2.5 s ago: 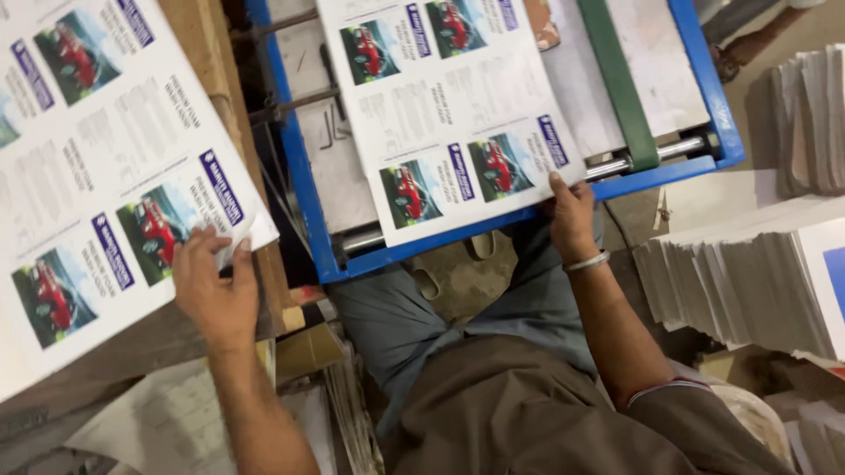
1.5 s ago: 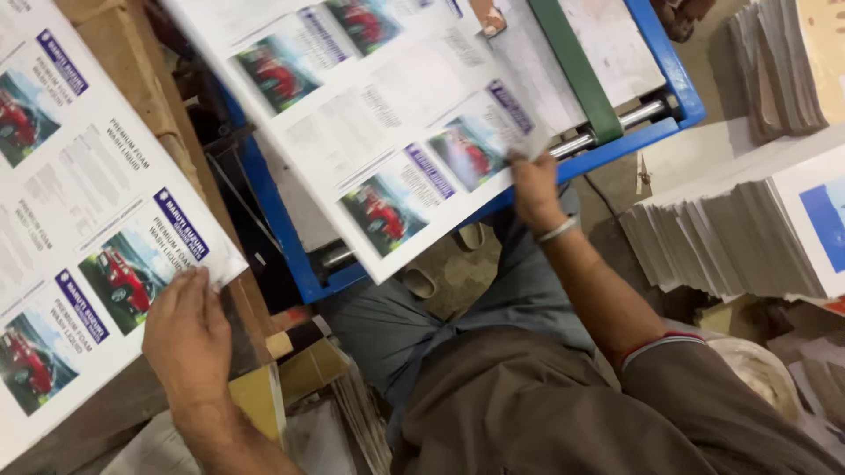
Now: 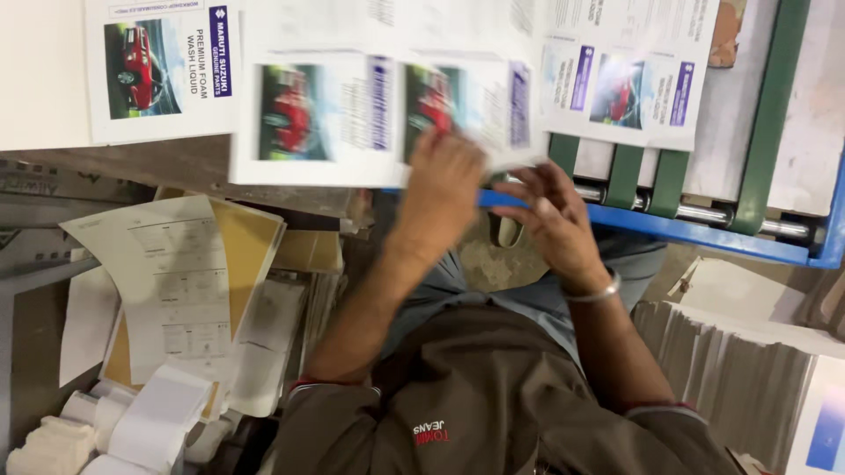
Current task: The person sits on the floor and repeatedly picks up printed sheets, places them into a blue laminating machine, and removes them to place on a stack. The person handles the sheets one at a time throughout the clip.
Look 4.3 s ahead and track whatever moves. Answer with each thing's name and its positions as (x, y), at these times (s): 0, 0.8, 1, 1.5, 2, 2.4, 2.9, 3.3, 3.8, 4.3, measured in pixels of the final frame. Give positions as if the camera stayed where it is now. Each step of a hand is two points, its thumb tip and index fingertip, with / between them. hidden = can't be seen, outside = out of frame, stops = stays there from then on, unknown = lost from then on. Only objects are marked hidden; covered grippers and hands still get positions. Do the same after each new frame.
printed car label sheet: (389, 73) (577, 118) (574, 143) (600, 97) (676, 54) (676, 54) hidden hidden hidden hidden
printed car label sheet: (161, 66) (199, 74) (224, 54) (247, 24) (379, 89) (541, 110) (617, 117) (596, 141) (608, 69) (616, 9)
printed car label sheet: hidden hidden hidden hidden (251, 28) (251, 28) (251, 28) (260, 14) outside outside
left hand: (474, 179)/(481, 162) (313, 104)/(292, 115) (309, 106)/(291, 108) (352, 115)/(339, 103) (497, 204)/(501, 181) outside (355, 113)/(359, 80) (350, 127)/(344, 100) (318, 113)/(303, 109) (207, 28)/(196, 39)
right hand: (542, 197)/(533, 166) (641, 247)/(652, 232) (628, 277)/(637, 261) (661, 219)/(659, 212) (540, 225)/(526, 192) (643, 197)/(655, 177) (670, 228)/(690, 215) (650, 256)/(660, 243) (667, 198)/(653, 195) (623, 201)/(612, 188)

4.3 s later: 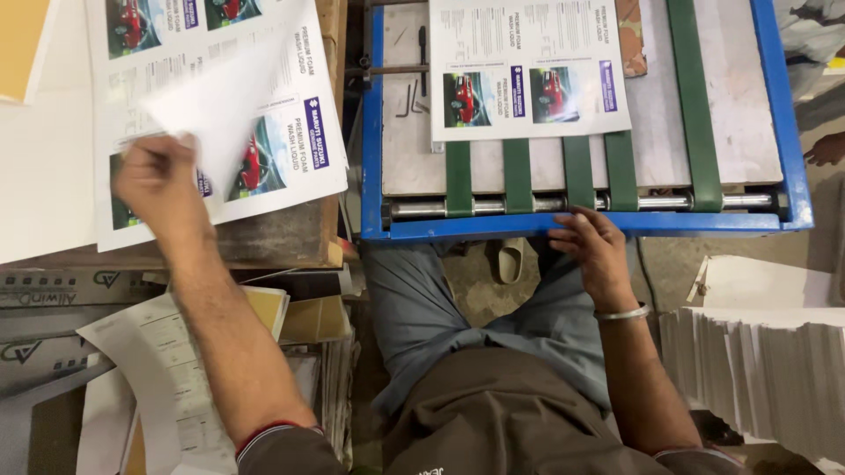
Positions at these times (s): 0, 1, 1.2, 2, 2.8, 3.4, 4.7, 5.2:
printed car label sheet: (191, 92) (558, 132) (549, 145) (532, 82) hidden hidden hidden hidden
printed car label sheet: (284, 139) (226, 110) (207, 109) (330, 135) (559, 138) (544, 140) hidden hidden
printed car label sheet: hidden hidden hidden (143, 163) (215, 110) (242, 105) (562, 102) (537, 128)
left hand: (192, 133)/(183, 143) (312, 191)/(301, 192) (276, 186)/(263, 189) (443, 229)/(440, 199) (287, 171)/(278, 172) (318, 205)/(307, 186) (302, 170)/(297, 170) (292, 173)/(280, 176)
right hand: (580, 213)/(570, 204) (664, 221)/(670, 200) (653, 237)/(660, 217) (480, 210)/(466, 190) (643, 231)/(650, 214) (626, 223)/(631, 213) (642, 205)/(651, 186) (618, 274)/(620, 259)

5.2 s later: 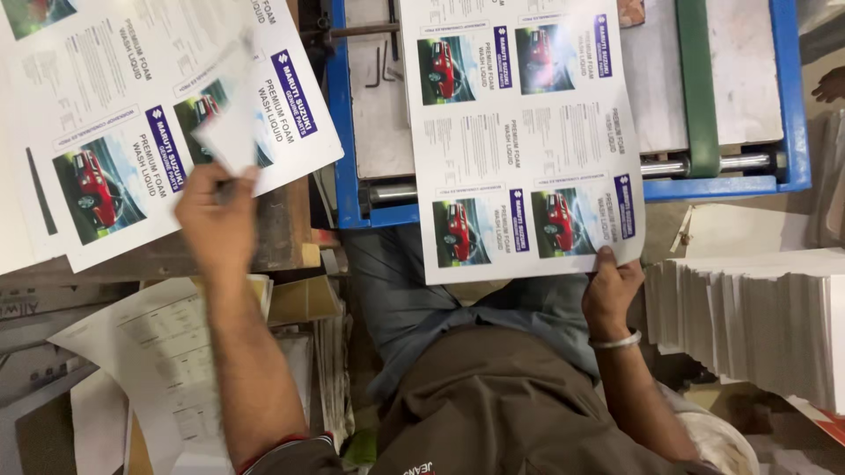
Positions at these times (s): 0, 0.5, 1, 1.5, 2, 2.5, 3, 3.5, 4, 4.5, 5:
printed car label sheet: (522, 139) (482, 97) (482, 97) hidden hidden hidden hidden hidden hidden hidden hidden
printed car label sheet: (139, 99) (75, 147) (338, 115) (527, 85) (518, 141) (509, 83) (499, 52) (499, 52) hidden hidden hidden
printed car label sheet: hidden (265, 137) (265, 137) (146, 124) (120, 117) (130, 120) (36, 133) (401, 94) (535, 94) (524, 85) (506, 52)
printed car label sheet: hidden hidden hidden hidden hidden hidden (97, 169) (97, 169) (130, 98) (133, 102) (132, 128)
left hand: (247, 169)/(234, 175) (186, 171)/(188, 162) (456, 233)/(452, 205) (270, 166)/(262, 171) (230, 171)/(214, 170) (257, 170)/(239, 182) (47, 107)/(27, 115) (392, 212)/(376, 176) (266, 177)/(250, 177) (249, 179)/(233, 163) (256, 161)/(252, 147)
right hand: (605, 249)/(607, 233) (579, 194)/(569, 189) (471, 181)/(462, 161) (614, 170)/(625, 150) (592, 246)/(595, 233) (595, 176)/(589, 170) (541, 186)/(531, 174) (537, 139)/(537, 119) (628, 195)/(634, 176) (616, 176)/(620, 162) (503, 186)/(490, 166)

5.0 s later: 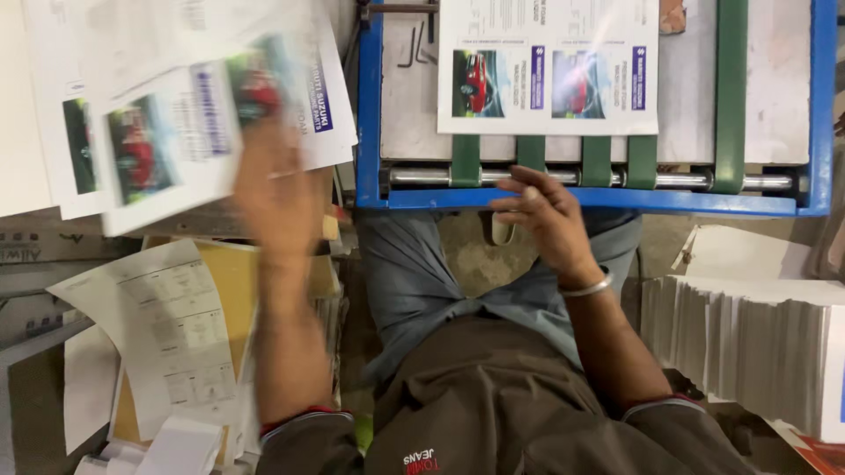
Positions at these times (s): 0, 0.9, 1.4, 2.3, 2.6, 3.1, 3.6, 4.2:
printed car label sheet: (198, 92) (560, 113) (546, 121) (597, 56) hidden hidden hidden hidden
printed car label sheet: hidden (187, 80) (186, 84) (419, 108) (543, 92) (550, 139) (556, 104) (543, 55)
printed car label sheet: hidden hidden hidden (152, 126) (177, 112) (168, 86) (193, 84) (271, 103)
left hand: (292, 141)/(290, 126) (294, 148)/(286, 143) (299, 164)/(291, 149) (451, 216)/(428, 162) (296, 150)/(296, 141) (260, 140)/(249, 148) (299, 148)/(283, 143) (402, 160)/(405, 157)
right hand: (529, 192)/(517, 171) (647, 211)/(665, 194) (626, 228)/(635, 214) (533, 161)/(536, 133) (634, 161)/(644, 141) (628, 251)/(633, 238) (633, 203)/(635, 193) (487, 203)/(474, 164)

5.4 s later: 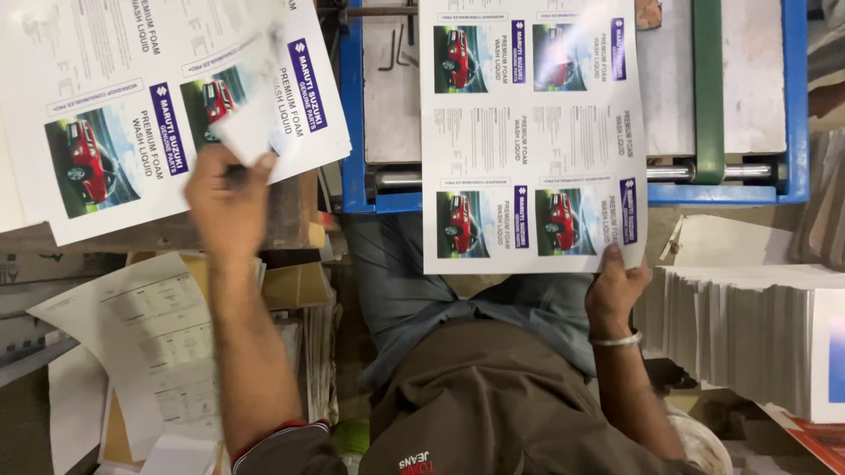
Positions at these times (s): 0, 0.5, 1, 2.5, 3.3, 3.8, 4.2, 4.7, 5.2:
printed car label sheet: (532, 139) (542, 76) (542, 76) hidden hidden hidden hidden hidden hidden
printed car label sheet: (158, 92) (135, 98) (371, 114) (531, 91) outside outside hidden hidden hidden
printed car label sheet: hidden hidden (107, 130) (164, 112) (137, 112) (256, 63) (518, 65) (552, 78) (549, 13)
printed car label sheet: hidden hidden hidden hidden hidden hidden (243, 50) (206, 18) (224, 83)
left hand: (272, 155)/(253, 154) (248, 156)/(248, 148) (483, 228)/(483, 217) (263, 171)/(255, 159) (219, 156)/(212, 151) (393, 161)/(386, 128) (342, 195)/(335, 160) (307, 191)/(302, 172) (331, 204)/(323, 198)
right hand: (613, 247)/(616, 233) (594, 192)/(583, 189) (499, 198)/(487, 178) (610, 198)/(598, 192) (558, 213)/(549, 203) (456, 175)/(437, 137) (605, 151)/(613, 137) (609, 180)/(617, 168) (541, 153)/(528, 145)

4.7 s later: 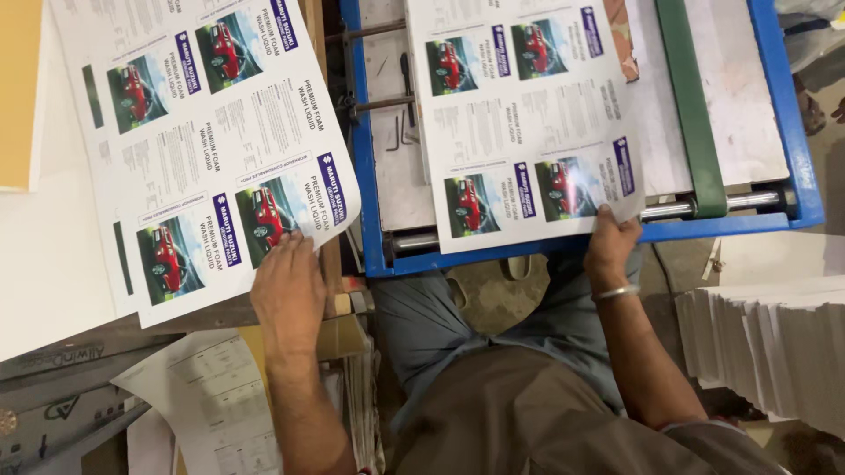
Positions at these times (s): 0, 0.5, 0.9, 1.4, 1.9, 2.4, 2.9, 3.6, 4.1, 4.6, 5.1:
printed car label sheet: (522, 121) (501, 74) (501, 74) hidden hidden hidden hidden hidden hidden hidden hidden
printed car label sheet: (211, 139) (225, 186) (272, 202) (482, 144) (494, 136) (501, 83) (501, 83) hidden hidden hidden hidden
printed car label sheet: hidden hidden hidden (163, 159) (177, 143) (175, 153) (360, 152) (512, 168) (507, 144) (582, 36) (582, 36)
printed car label sheet: hidden hidden hidden hidden hidden hidden (172, 154) (174, 147) (197, 143) (187, 102) (363, 108)
left hand: (314, 253)/(308, 237) (334, 262)/(327, 258) (404, 240)/(398, 224) (290, 224)/(278, 218) (300, 230)/(289, 222) (300, 233)/(292, 222) (384, 258)/(358, 225) (259, 221)/(249, 216) (300, 229)/(281, 218) (229, 207)/(222, 204) (352, 240)/(326, 207)
right hand: (602, 202)/(608, 189) (526, 188)/(516, 181) (444, 206)/(433, 195) (598, 213)/(603, 197) (590, 236)/(592, 226) (564, 198)/(555, 192) (535, 198)/(528, 187) (617, 253)/(620, 242) (601, 214)/(603, 204) (525, 217)/(521, 197) (549, 183)/(543, 176)

